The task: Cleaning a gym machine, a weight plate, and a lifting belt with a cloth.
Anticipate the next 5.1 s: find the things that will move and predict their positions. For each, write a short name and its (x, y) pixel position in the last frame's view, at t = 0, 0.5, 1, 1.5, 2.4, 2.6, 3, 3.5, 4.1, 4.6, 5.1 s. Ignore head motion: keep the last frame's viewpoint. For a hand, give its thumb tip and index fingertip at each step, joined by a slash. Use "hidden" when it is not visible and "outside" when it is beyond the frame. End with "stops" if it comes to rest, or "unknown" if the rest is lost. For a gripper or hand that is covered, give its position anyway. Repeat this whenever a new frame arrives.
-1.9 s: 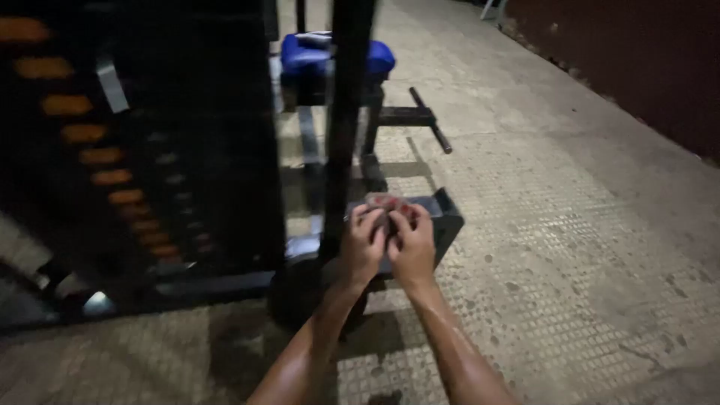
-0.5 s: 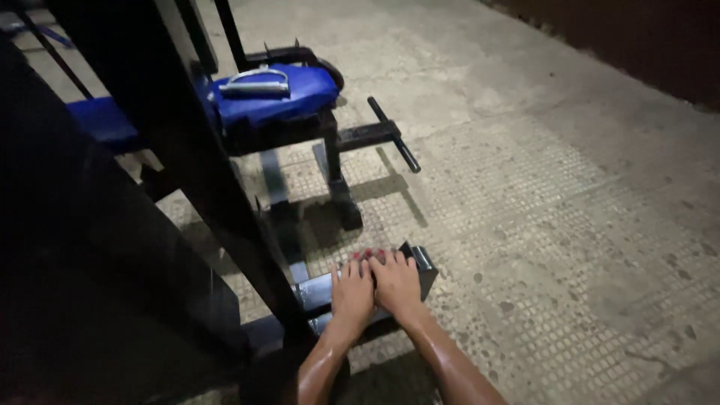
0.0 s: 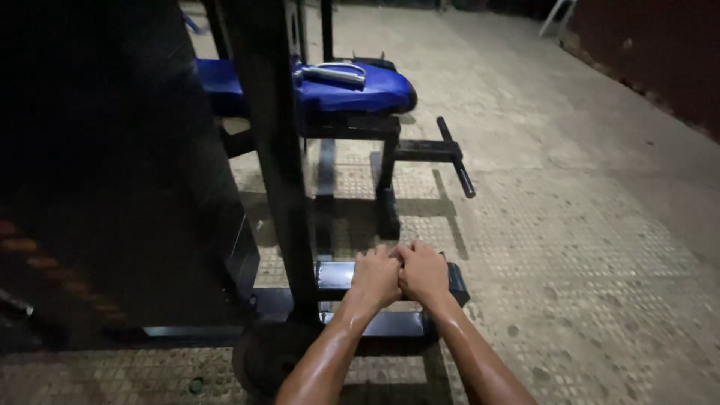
small gray-brown cloth with red patches: (396, 256) (402, 271) (402, 266) (398, 259) (399, 262) (398, 256) (407, 256) (414, 266) (403, 263) (391, 261) (382, 259)
left hand: (396, 288)/(394, 265) (397, 313)/(388, 276) (396, 309)/(390, 267) (396, 311)/(389, 260) (390, 294)/(389, 265) (391, 285)/(389, 257) (399, 291)/(397, 258) (406, 309)/(404, 275) (392, 300)/(393, 270) (388, 291)/(383, 266) (378, 291)/(374, 267)
right hand: (399, 263)/(396, 256) (401, 313)/(407, 281) (405, 316)/(409, 273) (403, 311)/(406, 263) (409, 290)/(406, 268) (409, 284)/(405, 260) (413, 286)/(412, 260) (417, 294)/(419, 277) (409, 293)/(411, 272) (400, 299)/(397, 267) (385, 301)/(381, 266)

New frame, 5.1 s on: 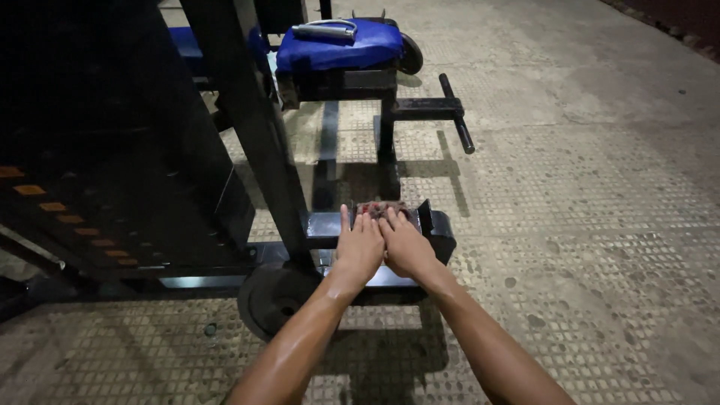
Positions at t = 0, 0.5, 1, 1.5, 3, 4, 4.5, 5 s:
small gray-brown cloth with red patches: (380, 211) (377, 208) (377, 209) (377, 205) (364, 199) (340, 216) stops
left hand: (376, 240)/(373, 219) (372, 238)/(372, 215) (375, 236)/(371, 214) (376, 245)/(369, 206) (368, 231)/(370, 197) (331, 261)/(328, 224) (335, 260)/(333, 220) (336, 245)/(335, 220)
right hand: (384, 251)/(380, 218) (378, 251)/(376, 214) (376, 251)/(374, 214) (372, 247)/(370, 207) (368, 224)/(356, 215) (341, 248)/(340, 224) (342, 241)/(340, 219) (349, 249)/(340, 219)

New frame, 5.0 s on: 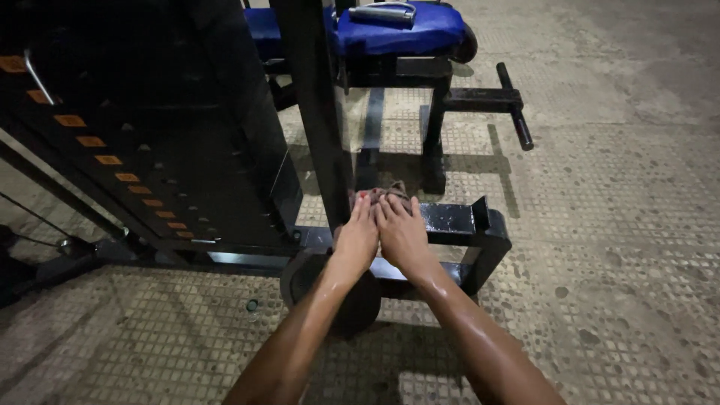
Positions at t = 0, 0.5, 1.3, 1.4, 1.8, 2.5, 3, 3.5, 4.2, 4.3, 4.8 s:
small gray-brown cloth with red patches: (378, 198) (376, 199) (380, 196) (382, 195) (384, 200) (381, 202) (378, 199) (374, 208) (449, 191) (468, 183) (473, 194)
left hand: (370, 230)/(371, 205) (376, 247)/(371, 207) (377, 245)/(376, 201) (378, 246)/(374, 200) (382, 254)/(385, 210) (375, 260)/(383, 209) (371, 230)/(379, 202) (368, 241)/(372, 228) (441, 203)/(446, 170) (460, 203)/(467, 163) (477, 236)/(488, 211)
right hand: (385, 235)/(378, 204) (383, 234)/(377, 206) (383, 227)/(383, 199) (383, 224)/(383, 198) (381, 227)/(385, 209) (379, 231)/(384, 213) (383, 224)/(384, 204) (389, 242)/(375, 224) (462, 199)/(451, 183) (478, 193)/(471, 167) (486, 243)/(487, 208)

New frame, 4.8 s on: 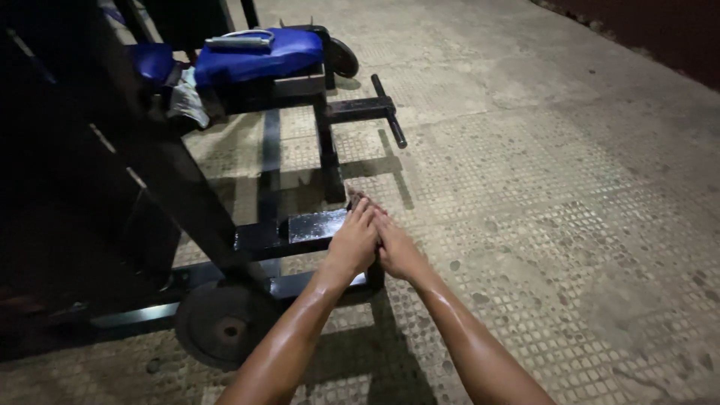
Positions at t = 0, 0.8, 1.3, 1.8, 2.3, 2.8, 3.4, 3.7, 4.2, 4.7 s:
small gray-brown cloth with red patches: (360, 202) (367, 203) (371, 201) (378, 211) (376, 209) (380, 212) (379, 207) (385, 211) (376, 208) (379, 207)
left hand: (371, 242)/(376, 215) (380, 238)/(376, 214) (384, 237)/(380, 206) (391, 250)/(385, 221) (391, 245)/(385, 214) (395, 250)/(385, 227) (393, 245)/(388, 215) (402, 257)/(399, 222) (387, 242)/(384, 214) (389, 243)/(389, 212)
right hand: (382, 246)/(375, 213) (379, 242)/(375, 214) (378, 240)/(379, 207) (382, 241)/(382, 213) (380, 243)/(382, 209) (385, 233)/(384, 212) (379, 240)/(387, 206) (383, 258)/(398, 215) (375, 236)/(380, 205) (383, 238)/(391, 208)

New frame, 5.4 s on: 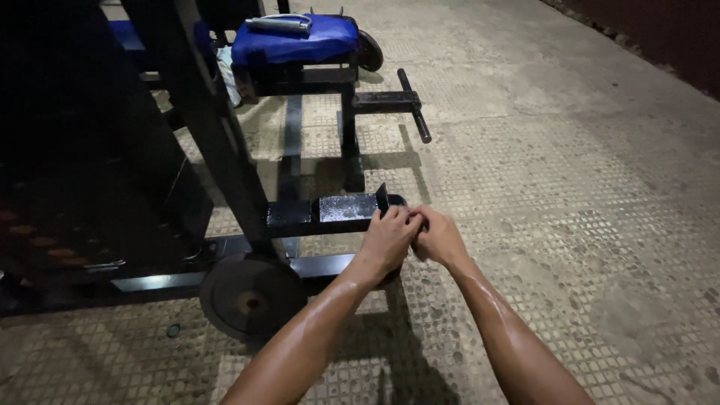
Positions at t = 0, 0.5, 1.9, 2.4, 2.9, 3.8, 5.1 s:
small gray-brown cloth with red patches: (415, 222) (402, 202) (320, 217) (275, 239) (245, 259) (198, 235) (201, 230)
left hand: (408, 236)/(417, 218) (386, 212)/(395, 184) (311, 226)/(308, 188) (268, 248)/(264, 208) (236, 267)/(228, 236) (201, 251)/(203, 240) (205, 267)/(209, 244)
right hand: (414, 226)/(411, 212) (398, 204)/(396, 184) (320, 219)/(313, 189) (273, 244)/(263, 212) (249, 264)/(230, 237) (205, 251)/(206, 224) (207, 259)/(197, 245)

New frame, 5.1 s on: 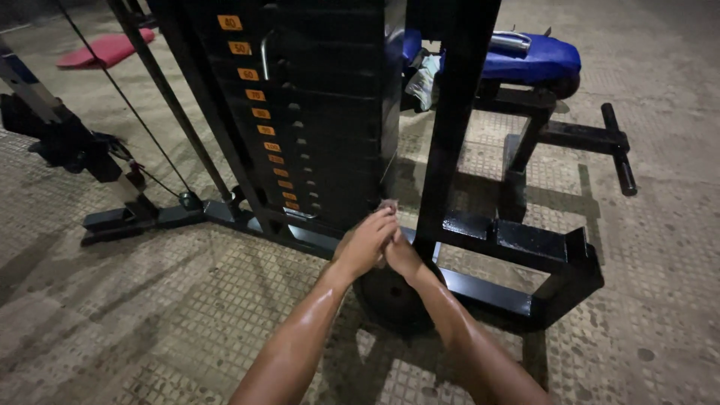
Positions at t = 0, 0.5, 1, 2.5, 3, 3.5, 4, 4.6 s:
small gray-brown cloth with red patches: (388, 209) (387, 201) (395, 193) (392, 181) (388, 175) (389, 173) (389, 176) (384, 179)
left hand: (386, 242)/(398, 224) (380, 233)/(390, 209) (388, 235)/(400, 207) (392, 215)/(386, 181) (389, 211)/(386, 179) (391, 210)/(388, 174) stops
right hand: (379, 235)/(375, 220) (381, 225)/(377, 204) (391, 213)/(392, 195) (383, 189)/(387, 180) (378, 191)/(386, 168) (381, 187)/(384, 175) (380, 190)/(381, 174) (384, 193)/(378, 182)

